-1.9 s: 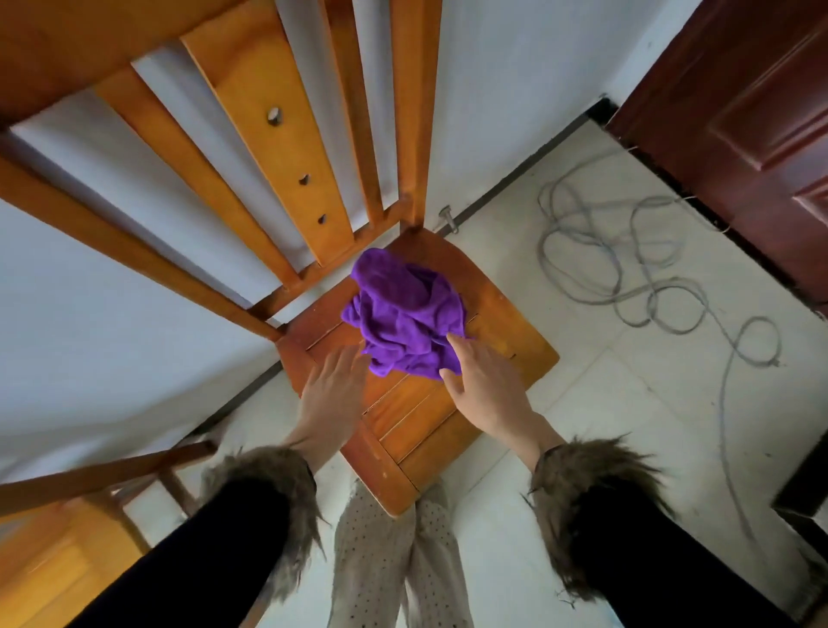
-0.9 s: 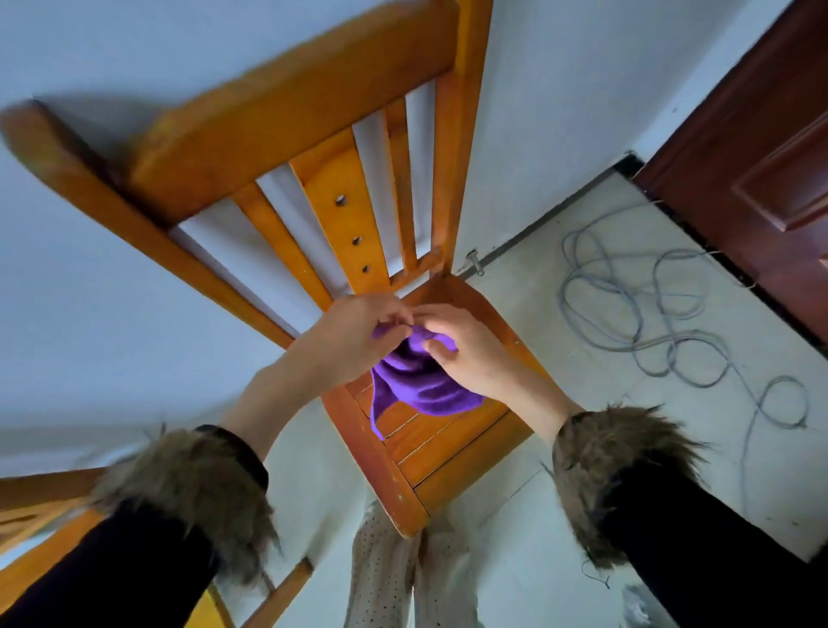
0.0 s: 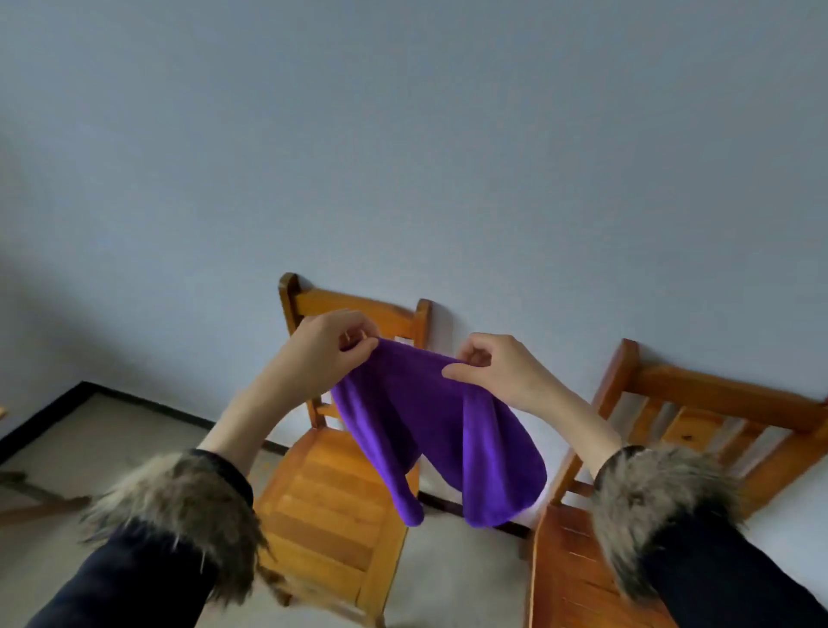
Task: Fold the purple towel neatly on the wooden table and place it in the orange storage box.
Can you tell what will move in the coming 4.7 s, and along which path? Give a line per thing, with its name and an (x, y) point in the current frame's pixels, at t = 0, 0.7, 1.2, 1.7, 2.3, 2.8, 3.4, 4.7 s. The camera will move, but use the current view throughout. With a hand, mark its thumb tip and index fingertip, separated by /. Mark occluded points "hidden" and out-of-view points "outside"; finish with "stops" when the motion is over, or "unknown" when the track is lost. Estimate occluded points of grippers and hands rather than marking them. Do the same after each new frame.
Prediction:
purple towel: (437, 421) outside outside outside outside outside outside outside
left hand: (374, 339)/(381, 345) outside outside outside outside outside outside outside
right hand: (438, 368)/(453, 372) outside outside outside outside outside outside outside

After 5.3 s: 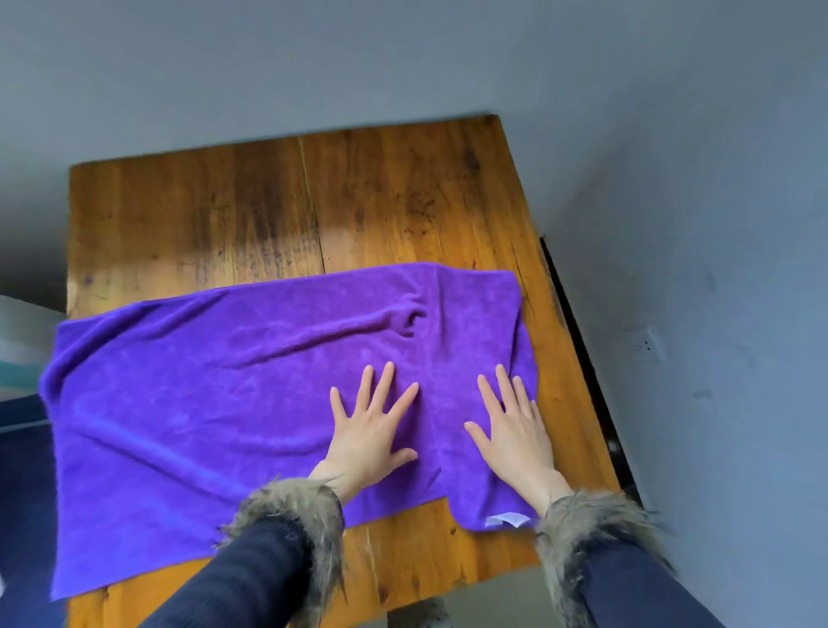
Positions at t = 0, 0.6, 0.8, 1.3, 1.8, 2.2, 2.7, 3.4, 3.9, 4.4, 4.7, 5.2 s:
purple towel: (298, 408) (315, 403) (329, 397) (345, 406) (340, 394) (334, 390) (340, 382) (348, 376) (356, 385) (366, 398) (362, 388) (330, 385)
left hand: (414, 450)/(414, 377) (472, 452)/(461, 392) (476, 512)/(473, 414) (486, 491)/(491, 400) (480, 390)/(481, 343) (473, 384)/(465, 316) (473, 383)/(467, 313) (485, 389)/(481, 308) (497, 395)/(493, 342) (550, 427)/(547, 440) (510, 382)/(509, 383) (462, 418)/(461, 411)
right hand: (468, 419)/(482, 370) (549, 424)/(547, 399) (557, 440)/(559, 395) (603, 422)/(602, 413) (582, 329)/(578, 333) (528, 285)/(531, 291) (557, 267)/(559, 273) (559, 319)/(586, 315) (575, 408)/(582, 392) (593, 422)/(573, 416) (583, 305)/(574, 303) (543, 239)/(541, 245)

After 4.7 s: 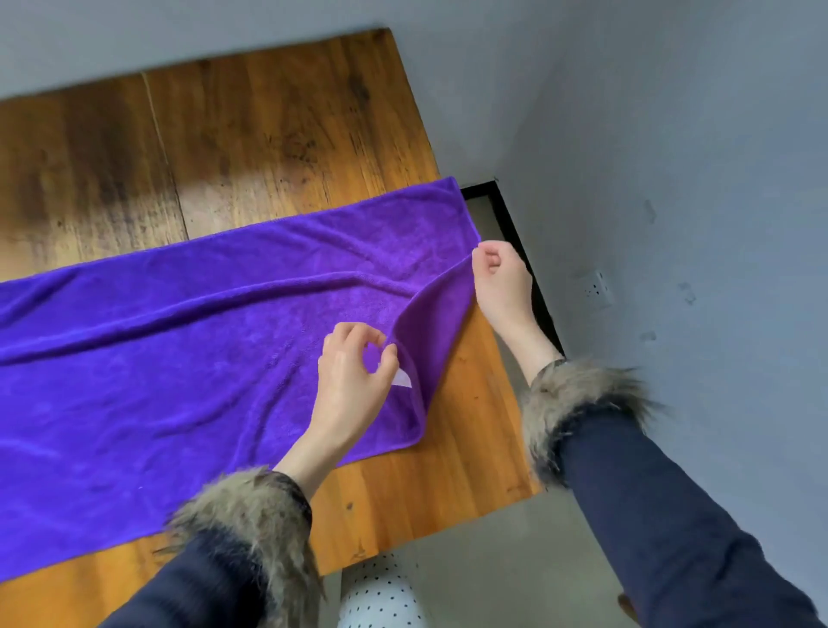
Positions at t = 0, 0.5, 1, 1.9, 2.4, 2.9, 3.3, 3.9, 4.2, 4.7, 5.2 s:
purple towel: (207, 369) (193, 366) (219, 359) outside outside (29, 415) (38, 407) (52, 412) (47, 425) outside outside
left hand: (388, 346)/(387, 347) (355, 387)/(351, 381) (407, 403)/(401, 392) outside outside outside outside outside outside outside outside
right hand: (478, 251)/(474, 249) (442, 178)/(446, 185) (521, 183)/(525, 185) outside outside outside outside outside outside outside outside

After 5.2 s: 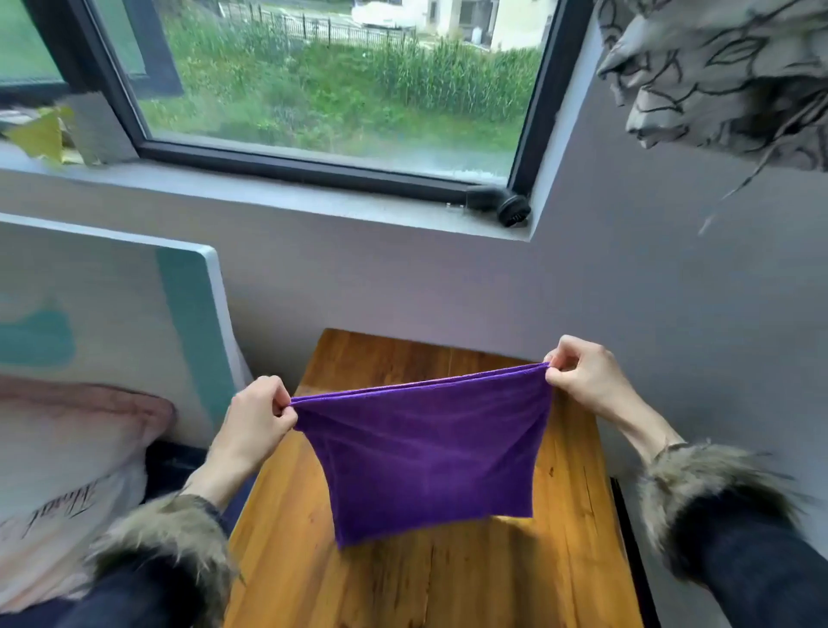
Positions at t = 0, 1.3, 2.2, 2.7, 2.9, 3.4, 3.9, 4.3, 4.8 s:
purple towel: (427, 453) (445, 398) (443, 391) (457, 375) (441, 459) (438, 536) (439, 519) stops
left hand: (284, 412)/(284, 413) (310, 319)/(323, 319) (343, 302)/(346, 300) (336, 354)/(339, 351) (326, 470)/(329, 468) (331, 508)/(332, 507) (353, 457)/(356, 453) (357, 453)/(358, 451) (414, 502)/(413, 472)
right hand: (551, 376)/(555, 372) (618, 326)/(595, 322) (580, 338)/(574, 338) (589, 380)/(582, 377) (572, 492)/(566, 492) (561, 540)/(555, 537) (542, 490)/(536, 488) (533, 481)/(529, 481) (459, 507)/(466, 482)

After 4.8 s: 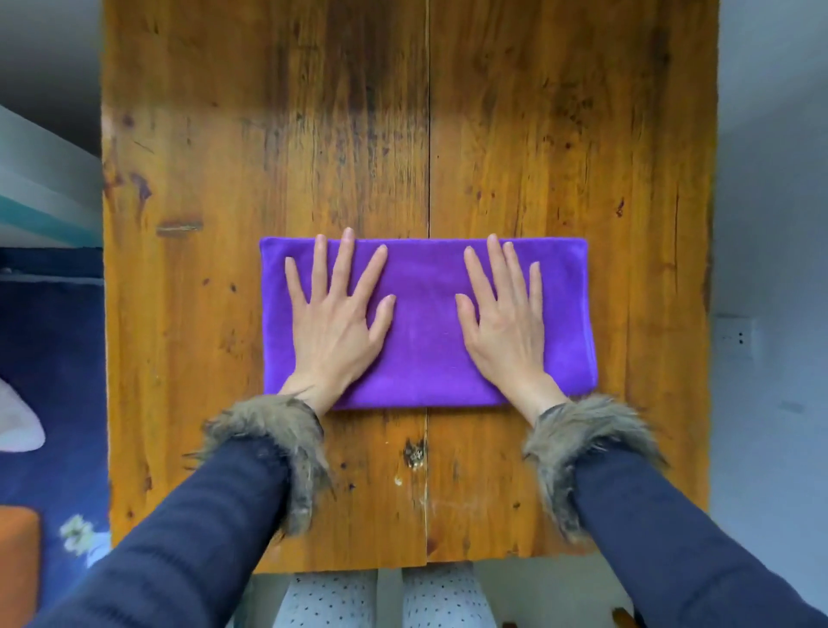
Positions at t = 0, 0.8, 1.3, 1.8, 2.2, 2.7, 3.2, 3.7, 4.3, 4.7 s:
purple towel: (427, 322) (431, 323) (434, 325) (432, 328) (445, 335) (510, 322) stops
left hand: (389, 300)/(380, 251) (276, 358)/(247, 346) (287, 362)/(260, 352) (285, 358)/(273, 353) (329, 360)/(317, 306) (570, 340)/(554, 289) (593, 341)/(568, 298) (520, 361)/(517, 310) (508, 318)/(502, 261) (506, 345)/(504, 283)
right hand: (463, 295)/(472, 252) (394, 346)/(404, 296) (395, 345)/(410, 292) (378, 365)/(403, 291) (418, 362)/(425, 294) (596, 341)/(575, 329) (606, 315)/(576, 322) (578, 318)/(572, 309) (534, 297)/(541, 253) (552, 313)/(550, 271)

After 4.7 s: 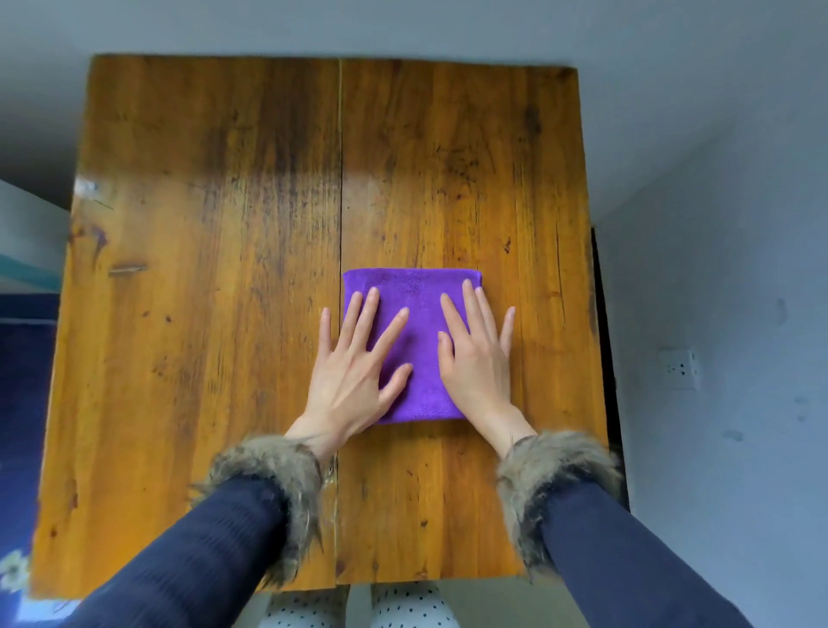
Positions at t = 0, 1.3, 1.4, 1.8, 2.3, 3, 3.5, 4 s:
purple towel: (413, 343) (388, 380) (364, 392) (16, 540) outside outside outside outside
left hand: (404, 363)/(400, 308) (330, 375)/(324, 348) (299, 392)/(293, 364) outside unknown
right hand: (444, 333)/(446, 298) (437, 354)/(434, 355) (410, 358)/(411, 358) (91, 455)/(83, 461) outside outside outside outside

